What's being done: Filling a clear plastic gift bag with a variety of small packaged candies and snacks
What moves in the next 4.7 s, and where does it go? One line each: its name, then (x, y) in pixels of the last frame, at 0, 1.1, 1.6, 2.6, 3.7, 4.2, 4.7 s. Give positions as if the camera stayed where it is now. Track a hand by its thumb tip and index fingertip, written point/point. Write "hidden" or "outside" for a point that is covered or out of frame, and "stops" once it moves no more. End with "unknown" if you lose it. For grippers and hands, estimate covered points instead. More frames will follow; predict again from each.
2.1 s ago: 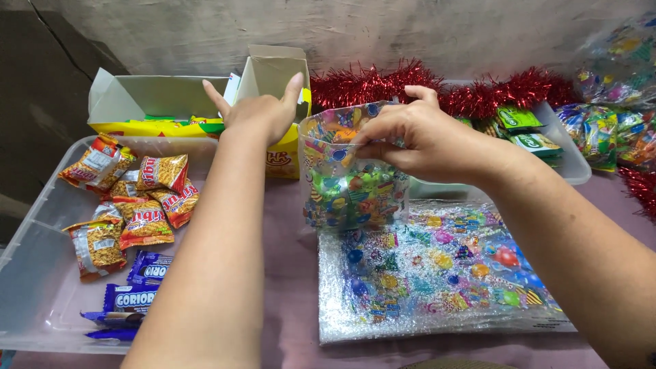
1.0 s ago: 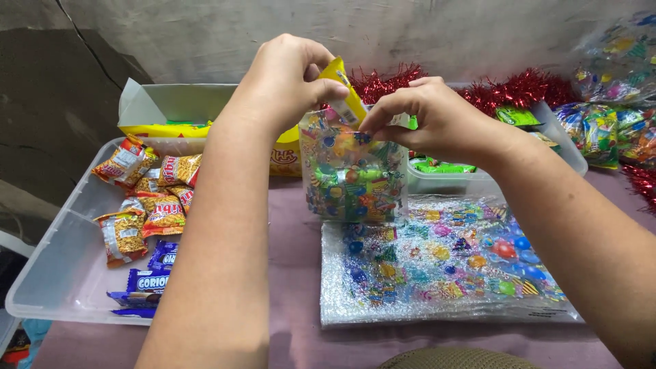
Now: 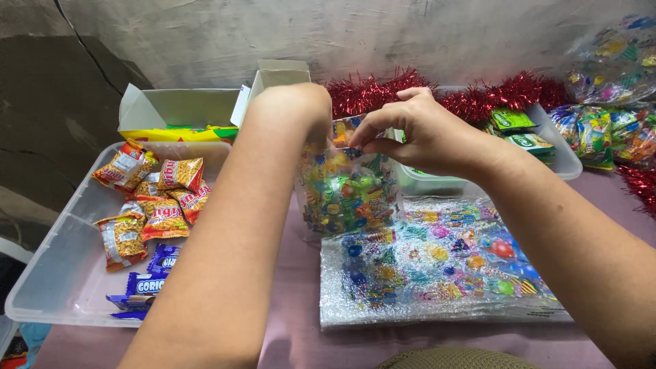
clear balloon-print gift bag: (348, 179) (347, 182) (306, 157) (262, 170) (260, 167) (263, 172) (272, 179)
green and yellow snack packet: hidden hidden hidden hidden (219, 98) (183, 96) (258, 122)
left hand: (317, 152)/(311, 141) (313, 124)/(264, 160) (266, 100)/(232, 156) (225, 146)/(208, 127) (219, 102)/(214, 111) (186, 103)/(177, 103) (269, 145)/(246, 113)
right hand: (364, 154)/(352, 148) (376, 140)/(371, 136) (343, 120)/(345, 118) (283, 161)/(274, 151) (283, 155)/(275, 148) (301, 135)/(277, 125) (304, 144)/(290, 138)

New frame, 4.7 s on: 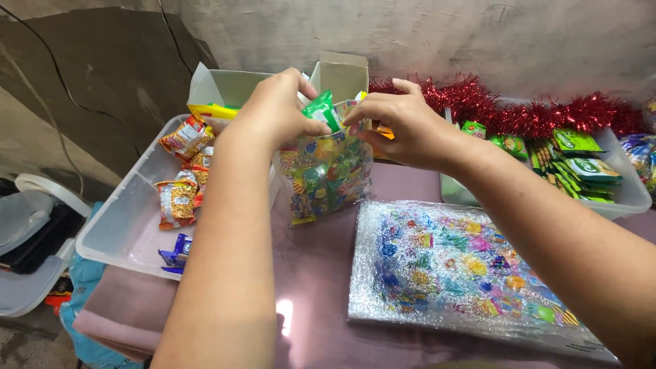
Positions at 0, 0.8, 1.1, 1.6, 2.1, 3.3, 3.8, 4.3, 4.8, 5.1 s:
clear balloon-print gift bag: (326, 167) (334, 170) (323, 164) (321, 163) (321, 163) (328, 171) (340, 144) (424, 176) (512, 234) (525, 222)
orange and red snack packet: (239, 149) (239, 149) (246, 154) (253, 160) (273, 77) hidden hidden hidden hidden hidden
left hand: (329, 134)/(312, 101) (329, 137)/(332, 142) (264, 64)/(269, 65) (260, 166)/(253, 155) (256, 64)/(254, 53) (332, 111)/(321, 140) (325, 132)/(308, 125) (408, 149)/(386, 127) (531, 179)/(501, 186) (540, 175)/(516, 176)
right hand: (362, 138)/(349, 130) (357, 145)/(348, 141) (359, 147)/(347, 139) (358, 145)/(347, 139) (357, 144)/(351, 139) (363, 144)/(352, 141) (381, 109)/(377, 107) (448, 135)/(453, 128) (571, 183)/(568, 178) (609, 150)/(602, 140)

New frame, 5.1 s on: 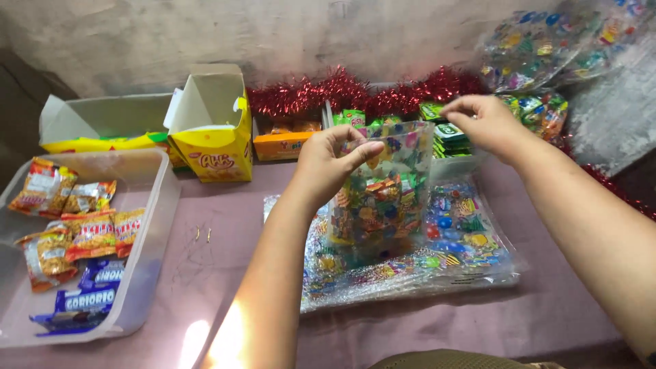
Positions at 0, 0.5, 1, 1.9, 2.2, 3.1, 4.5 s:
clear balloon-print gift bag: (381, 190) (382, 182) (382, 182) (383, 198) (385, 204) (376, 191) (378, 158)
dark green and white sachet: (449, 131) (442, 129) (449, 63) (411, 166) hidden hidden hidden
left hand: (381, 147)/(367, 151) (386, 146)/(377, 142) (385, 140)/(385, 140) (395, 163)/(385, 142) (401, 169)/(394, 153) (379, 180)/(350, 157) (368, 172)/(353, 160)
right hand: (448, 115)/(441, 108) (451, 131)/(440, 125) (473, 61)/(468, 60) (424, 144)/(408, 152) (421, 159)/(408, 175) (430, 113)/(422, 88) (414, 165)/(407, 174)

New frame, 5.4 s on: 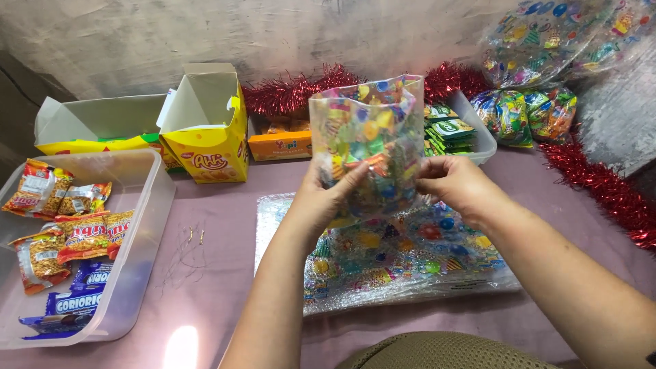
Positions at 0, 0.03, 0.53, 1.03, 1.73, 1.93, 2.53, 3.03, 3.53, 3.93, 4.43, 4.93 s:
clear balloon-print gift bag: (369, 149) (370, 149) (371, 149) (383, 167) (395, 164) (410, 172) (397, 192) (393, 192) (402, 196) (392, 200) (384, 212) (387, 202)
left hand: (376, 161)/(354, 152) (382, 164)/(358, 153) (388, 177)/(355, 174) (381, 221)/(367, 169) (349, 166)/(322, 196) (360, 177)/(346, 197) (355, 206)/(352, 204) (338, 197)/(344, 199) (365, 154)/(355, 195) (369, 197)/(359, 201) (360, 197)/(349, 200) (383, 195)/(353, 196)
right hand: (410, 184)/(413, 180) (412, 183)/(415, 179) (422, 140)/(413, 173) (416, 154)/(411, 181) (411, 152)/(400, 158) (406, 154)/(395, 157) (397, 169)/(388, 162) (395, 184)/(390, 169) (404, 174)/(399, 173) (396, 164)/(389, 170) (408, 191)/(419, 191) (404, 171)/(412, 170)

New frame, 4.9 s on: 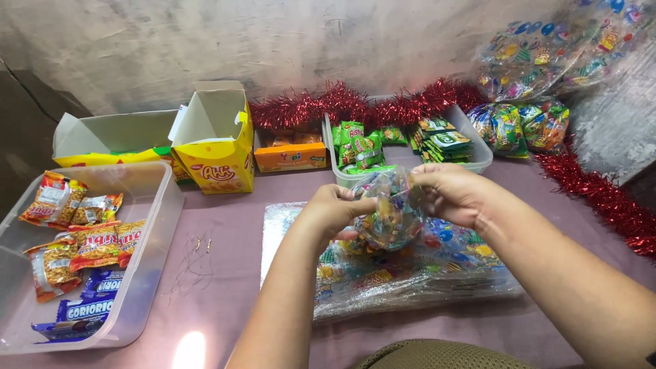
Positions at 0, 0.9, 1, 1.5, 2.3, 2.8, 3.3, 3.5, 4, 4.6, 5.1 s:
clear balloon-print gift bag: (387, 211) (386, 219) (387, 218) (382, 217) (379, 218) (381, 215) (385, 217) (376, 215) (379, 203) (381, 194) (370, 209)
left hand: (384, 204)/(355, 206) (381, 216)/(358, 205) (378, 214)/(367, 212) (372, 214)/(367, 208) (361, 212)/(355, 213) (375, 202)/(370, 196) (355, 195)/(357, 195) (350, 190)/(353, 191) (393, 243)/(354, 195) (402, 207)/(367, 192) (361, 215)/(365, 210)
right hand: (403, 181)/(411, 180) (409, 203)/(407, 207) (409, 203)/(416, 211) (410, 203)/(417, 207) (404, 201)/(410, 202) (397, 195)/(398, 192) (383, 197)/(372, 191) (392, 267)/(370, 193) (388, 187)/(379, 185) (417, 127)/(406, 127) (429, 127)/(424, 162)

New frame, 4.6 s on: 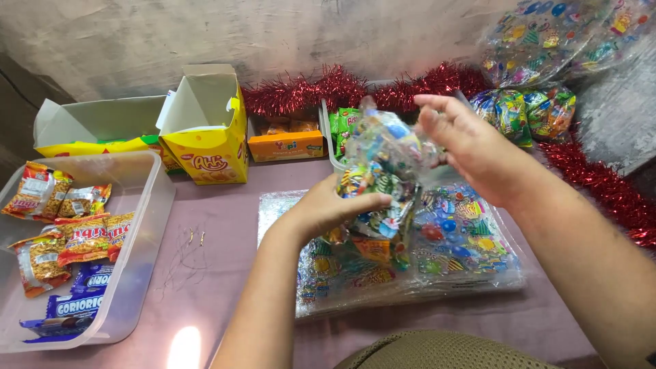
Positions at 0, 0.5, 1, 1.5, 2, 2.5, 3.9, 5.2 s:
clear balloon-print gift bag: (381, 184) (370, 200) (369, 223) (375, 234) (379, 222) (375, 213) (369, 186) (374, 158)
left hand: (405, 199)/(367, 182) (360, 207)/(364, 201) (362, 229)/(364, 223) (360, 238)/(343, 211) (354, 251)/(350, 209) (346, 244)/(344, 223) (344, 221)/(351, 212) (322, 148)/(342, 157)
right hand: (421, 112)/(409, 112) (435, 113)/(428, 150) (419, 159)/(425, 114) (400, 169)/(414, 160) (447, 129)/(446, 134) (467, 117)/(450, 123) (470, 114)/(471, 104) (433, 128)/(432, 145)

